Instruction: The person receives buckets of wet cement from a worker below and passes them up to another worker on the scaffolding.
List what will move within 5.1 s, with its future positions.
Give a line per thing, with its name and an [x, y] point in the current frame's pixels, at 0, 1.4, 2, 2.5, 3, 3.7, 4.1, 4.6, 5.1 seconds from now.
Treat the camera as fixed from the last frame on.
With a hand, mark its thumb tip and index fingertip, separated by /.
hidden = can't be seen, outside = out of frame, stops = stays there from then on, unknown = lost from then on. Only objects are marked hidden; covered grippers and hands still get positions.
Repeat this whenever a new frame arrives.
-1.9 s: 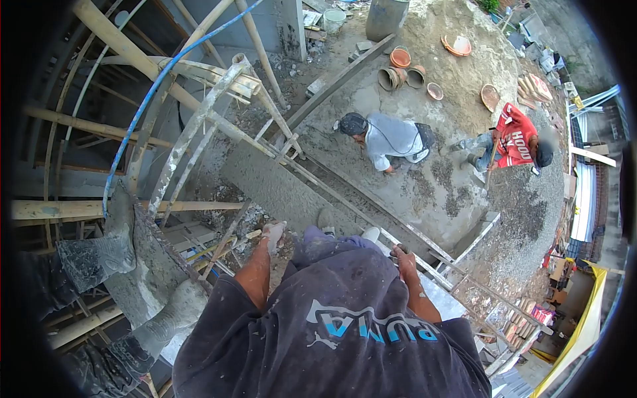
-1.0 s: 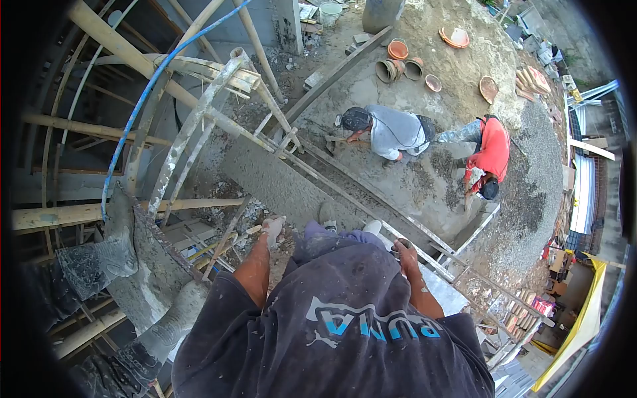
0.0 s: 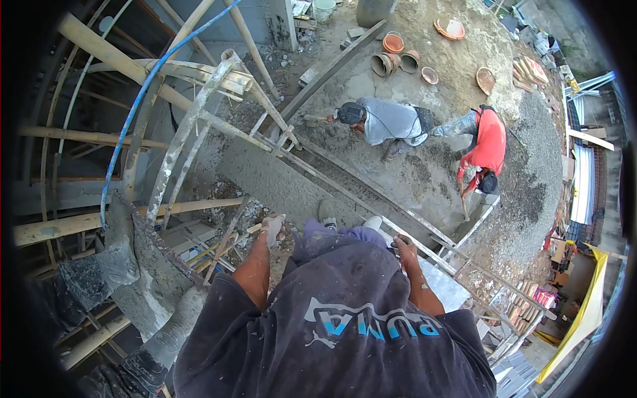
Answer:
left hand: [283, 215]/[282, 220] [312, 224]/[310, 226] [322, 261]/[322, 263] [346, 246]/[344, 249] [342, 257]/[341, 263] [337, 262]/[336, 263] [337, 260]/[336, 263] [341, 265]/[341, 267] [339, 264]/[340, 269]
right hand: [395, 238]/[398, 237] [427, 246]/[427, 243] [437, 259]/[435, 256] [434, 261]/[433, 258] [437, 262]/[435, 259] [439, 255]/[437, 252] stops

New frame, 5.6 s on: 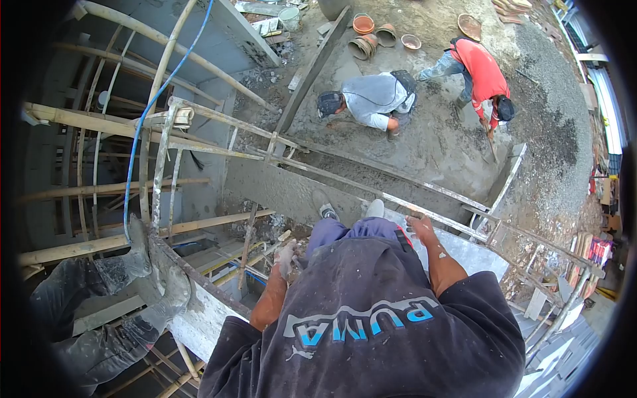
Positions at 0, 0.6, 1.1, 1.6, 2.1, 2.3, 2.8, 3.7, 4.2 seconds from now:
left hand: [293, 242]/[296, 246] [292, 242]/[295, 247] [296, 243]/[298, 246] [293, 243]/[296, 248] [295, 247]/[296, 250] [296, 248]/[297, 251] [294, 246]/[295, 249] [293, 245]/[294, 248] [282, 236]/[284, 241]

